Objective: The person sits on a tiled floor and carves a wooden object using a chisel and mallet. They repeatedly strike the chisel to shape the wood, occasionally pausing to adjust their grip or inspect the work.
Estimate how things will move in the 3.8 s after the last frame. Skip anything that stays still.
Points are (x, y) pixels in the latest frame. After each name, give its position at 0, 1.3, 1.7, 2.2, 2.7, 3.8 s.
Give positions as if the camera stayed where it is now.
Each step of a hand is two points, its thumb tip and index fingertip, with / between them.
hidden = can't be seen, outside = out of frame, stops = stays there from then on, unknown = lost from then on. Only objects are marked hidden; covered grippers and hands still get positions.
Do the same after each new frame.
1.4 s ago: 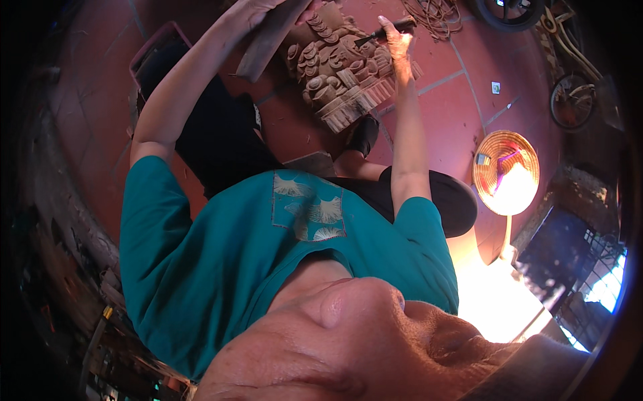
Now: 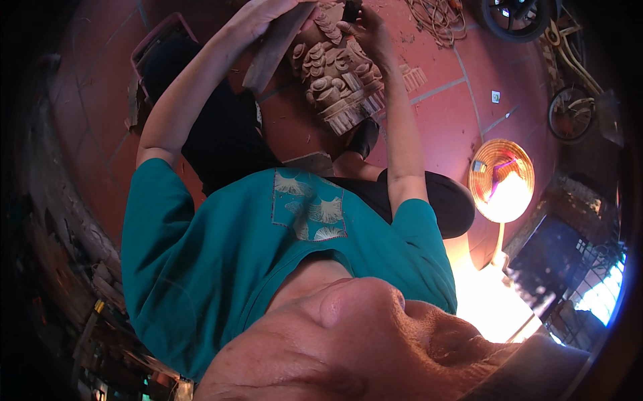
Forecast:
long wooden mallet stick: (281, 36) (281, 42) (277, 40) (275, 43) (276, 48) (272, 49)
dark-handled chisel: (351, 14) (331, 22) (329, 21) (336, 19) (332, 24) (329, 21)
left hand: outside (315, 28)/(299, 17) (310, 27)/(292, 17) (312, 30)/(296, 17) (312, 35)/(295, 21) (308, 36)/(291, 26)
right hand: (337, 24)/(343, 7) (324, 30)/(323, 10) (321, 31)/(321, 10) (329, 29)/(327, 11) (329, 30)/(326, 11) (316, 32)/(318, 12)

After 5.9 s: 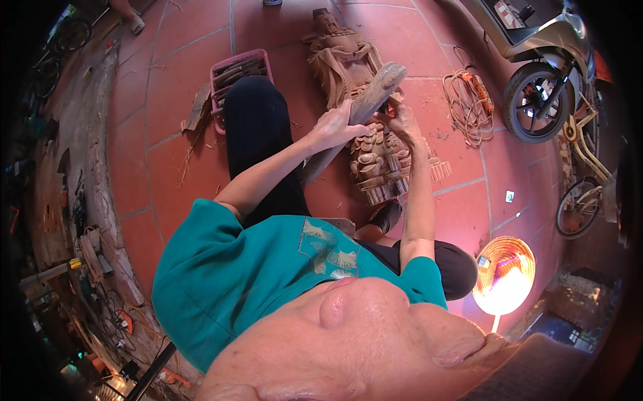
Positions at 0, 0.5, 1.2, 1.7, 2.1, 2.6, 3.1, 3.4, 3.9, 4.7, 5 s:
left hand: (367, 130)/(351, 110) (371, 129)/(353, 110) (372, 127)/(358, 106) (373, 123)/(360, 105) (369, 130)/(355, 109) (374, 121)/(363, 103) (373, 120)/(361, 103) (372, 128)/(358, 109) (371, 124)/(361, 108) stops

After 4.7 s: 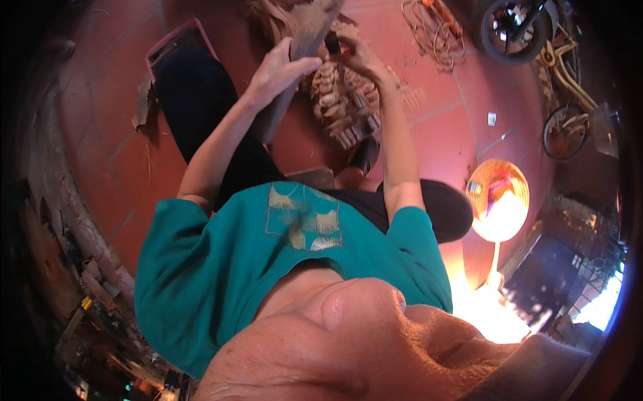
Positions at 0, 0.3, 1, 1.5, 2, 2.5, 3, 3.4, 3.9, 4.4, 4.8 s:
dark-handled chisel: (335, 50) (336, 53) (337, 51) (347, 46) (343, 51) (343, 51) (342, 52) (342, 52) (342, 51) (337, 49) (343, 50)
right hand: (327, 58)/(331, 44) (329, 61)/(329, 46) (329, 59)/(328, 45) (339, 53)/(339, 42) (334, 55)/(333, 39) stops

